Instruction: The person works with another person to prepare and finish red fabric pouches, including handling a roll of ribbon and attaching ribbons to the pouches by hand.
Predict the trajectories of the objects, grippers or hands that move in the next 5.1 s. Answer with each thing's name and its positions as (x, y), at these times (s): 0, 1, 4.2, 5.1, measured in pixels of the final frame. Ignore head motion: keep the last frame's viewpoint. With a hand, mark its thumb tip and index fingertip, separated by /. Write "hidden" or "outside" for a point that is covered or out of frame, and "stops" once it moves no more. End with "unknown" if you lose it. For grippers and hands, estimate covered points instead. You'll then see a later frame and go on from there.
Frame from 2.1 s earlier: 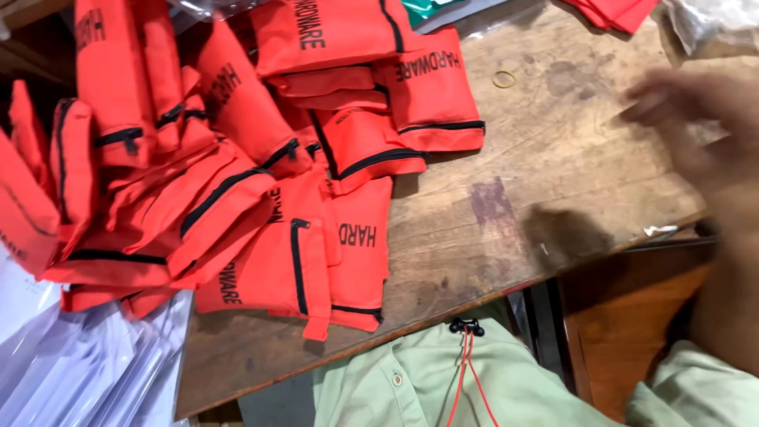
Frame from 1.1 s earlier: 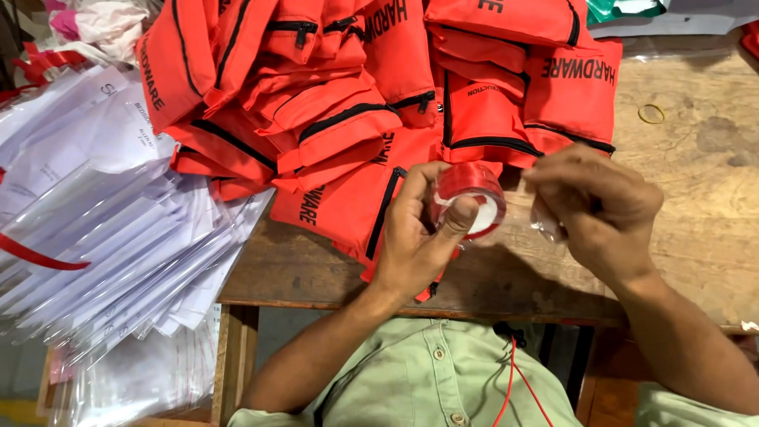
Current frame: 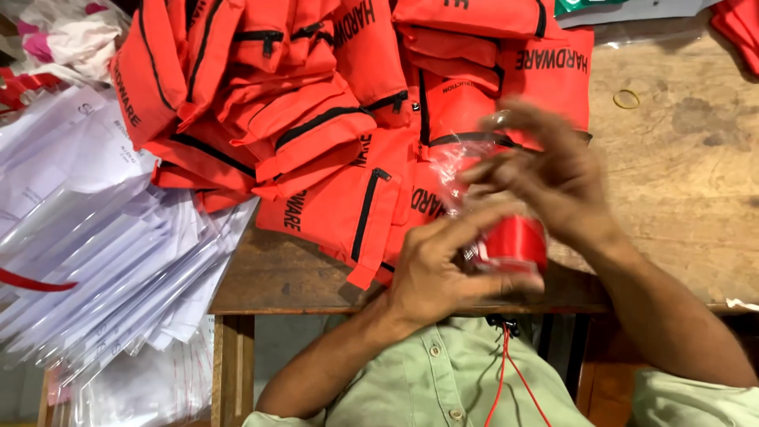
roll of red ribbon: (512, 243) (472, 214) (530, 151) (511, 205)
clear plastic wrapper: (465, 172) (334, 135) hidden hidden
left hand: (536, 301)/(519, 213) (441, 187)/(445, 151) outside/(74, 413) (501, 242)/(480, 192)
right hand: (507, 168)/(501, 114) (487, 213)/(492, 214) (519, 139)/(517, 112) (539, 212)/(544, 171)

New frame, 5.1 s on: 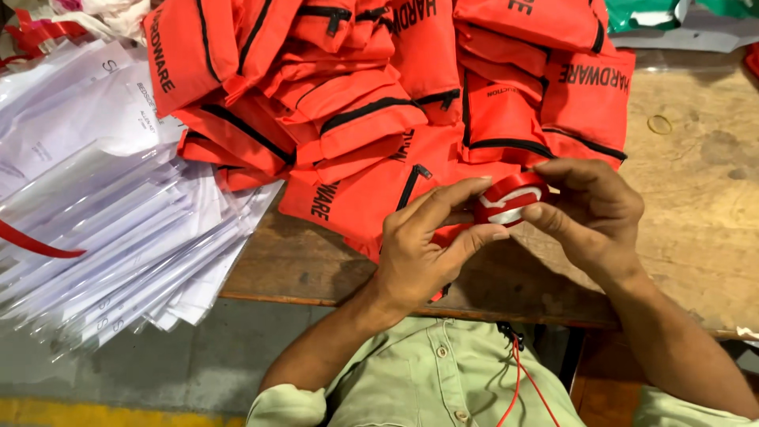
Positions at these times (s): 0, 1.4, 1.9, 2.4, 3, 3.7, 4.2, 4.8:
roll of red ribbon: (511, 199) (639, 164) (720, 126) (501, 223) (326, 315) (254, 340) (139, 380) hidden
wooden drawer: hidden hidden hidden hidden (233, 305) (130, 345) (115, 363) (208, 312)
red ribbon strand: hidden (438, 194) (489, 172) (409, 291) (297, 302) (241, 404) (265, 359) (298, 290)
small piece of white tape: hidden (272, 244) (313, 238) (321, 327) hidden hidden hidden hidden
left hand: (500, 233)/(487, 181) (280, 226)/(284, 224) (284, 234)/(286, 232) (319, 328)/(320, 321) (213, 280)/(202, 273) (185, 411)/(189, 405) (274, 416)/(274, 407) (279, 311)/(274, 310)
right hand: (535, 210)/(545, 171) (647, 177)/(669, 112) (720, 150)/(746, 114) (488, 248)/(467, 227) (345, 315)/(311, 299) (268, 341)/(236, 336) (254, 331)/(212, 340) (394, 313)/(348, 308)

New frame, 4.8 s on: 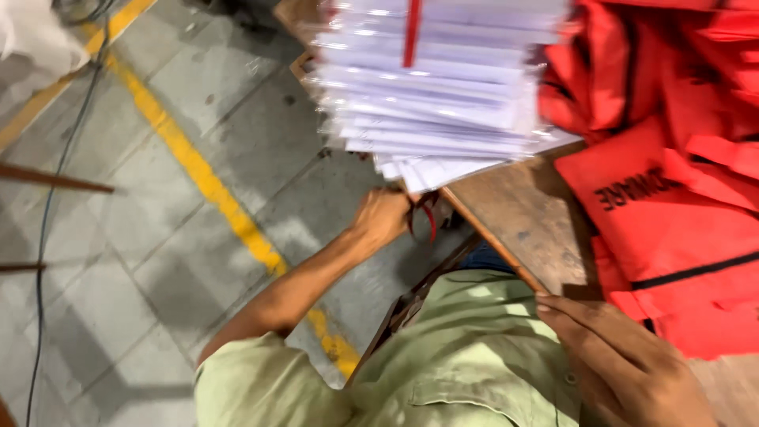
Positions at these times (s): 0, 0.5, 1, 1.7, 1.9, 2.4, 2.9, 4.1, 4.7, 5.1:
red ribbon strand: (429, 219) (487, 226) outside outside outside outside outside outside (704, 426) outside
small piece of white tape: hidden (508, 317) (626, 378) outside outside outside outside hidden hidden hidden
left hand: (402, 220)/(397, 215) (487, 297)/(509, 305) outside outside outside outside outside outside outside outside
right hand: (567, 348)/(543, 309) outside outside outside outside outside outside outside outside outside

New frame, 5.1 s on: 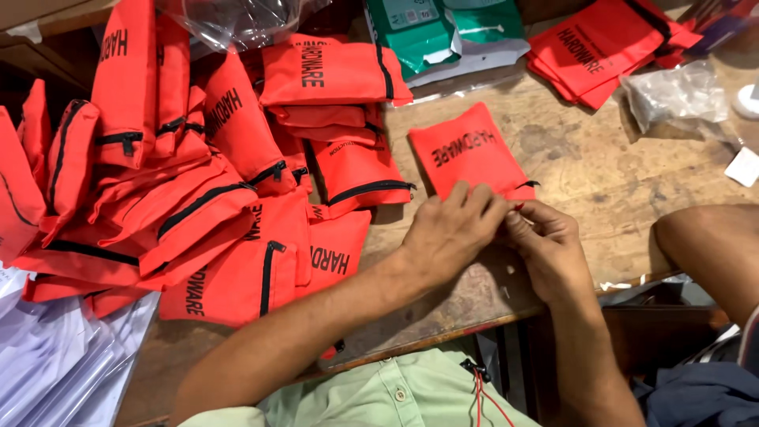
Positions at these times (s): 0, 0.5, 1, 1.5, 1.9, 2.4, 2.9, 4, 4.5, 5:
red ribbon strand: (418, 292) (447, 259) (445, 260) (460, 271) (466, 271) (463, 270) (465, 269) (463, 275) stops
red HARDWARE zipper pouch: (471, 154) (479, 163) (483, 158) (483, 158) (485, 160) (486, 162) (486, 164) (482, 163) stops
left hand: (488, 218)/(490, 202) (466, 211)/(459, 190) (468, 219)/(488, 203) (481, 214)/(489, 210) (485, 216)/(490, 218) (484, 225)/(489, 218) (486, 225)/(490, 219) (479, 218)/(482, 219) (474, 224)/(479, 222) (476, 223)/(479, 225)
right hand: (518, 212)/(508, 204) (531, 184)/(526, 183) (537, 226)/(529, 218) (527, 248)/(524, 237) (521, 247)/(518, 235) (522, 247)/(520, 235) (523, 246)/(520, 236) (510, 247)/(511, 236) stops

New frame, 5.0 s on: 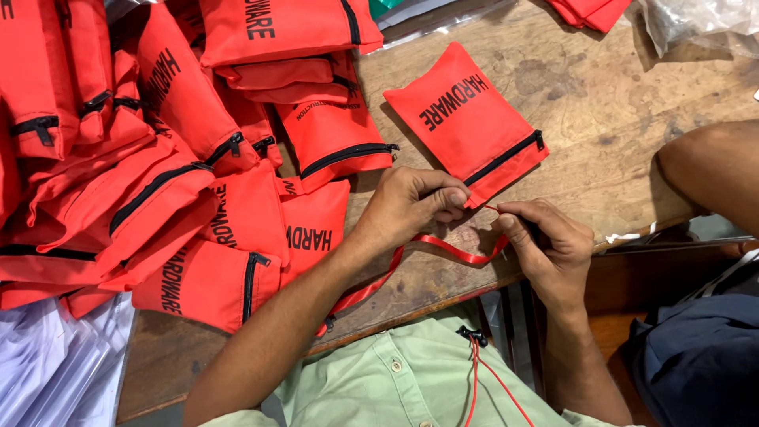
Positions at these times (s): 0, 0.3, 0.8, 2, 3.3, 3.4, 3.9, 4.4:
red ribbon strand: (448, 248) (450, 250) (446, 251) (442, 252) (436, 254) (436, 252) (437, 255) (426, 251)
right hand: (502, 216)/(502, 205) (500, 218)/(500, 206) (488, 222)/(491, 209) (475, 219)/(480, 205) (468, 212)/(484, 193) (469, 212)/(485, 194) (469, 219)/(487, 190) (461, 227)/(472, 215)

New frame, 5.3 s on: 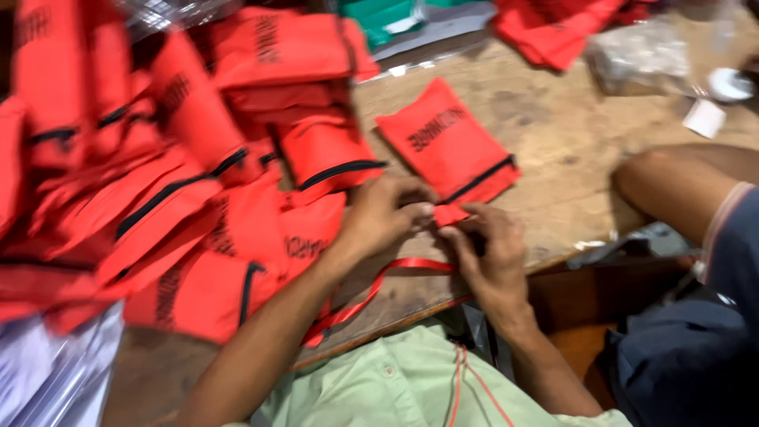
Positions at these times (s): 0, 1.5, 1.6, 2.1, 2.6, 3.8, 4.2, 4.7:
red ribbon strand: (409, 263) (386, 288) (389, 278) (384, 264) (389, 264) (374, 272) (376, 288) (387, 248)
red HARDWARE zipper pouch: (448, 146) (436, 128) (430, 113) (448, 131) (442, 144) (420, 153) (431, 162) (436, 178)
left hand: (426, 212)/(430, 204) (413, 206)/(418, 204) (412, 200)/(418, 201) (403, 177)/(414, 169) (393, 189)/(403, 179) (390, 216)/(396, 201) (399, 236)/(405, 227) (402, 231)/(404, 210)
right hand: (446, 231)/(463, 208) (438, 184)/(438, 182) (441, 179)/(439, 179) (430, 183)/(435, 170) (432, 195)/(442, 184) (414, 213)/(421, 206) (422, 241)/(421, 229) (422, 226)/(426, 220)

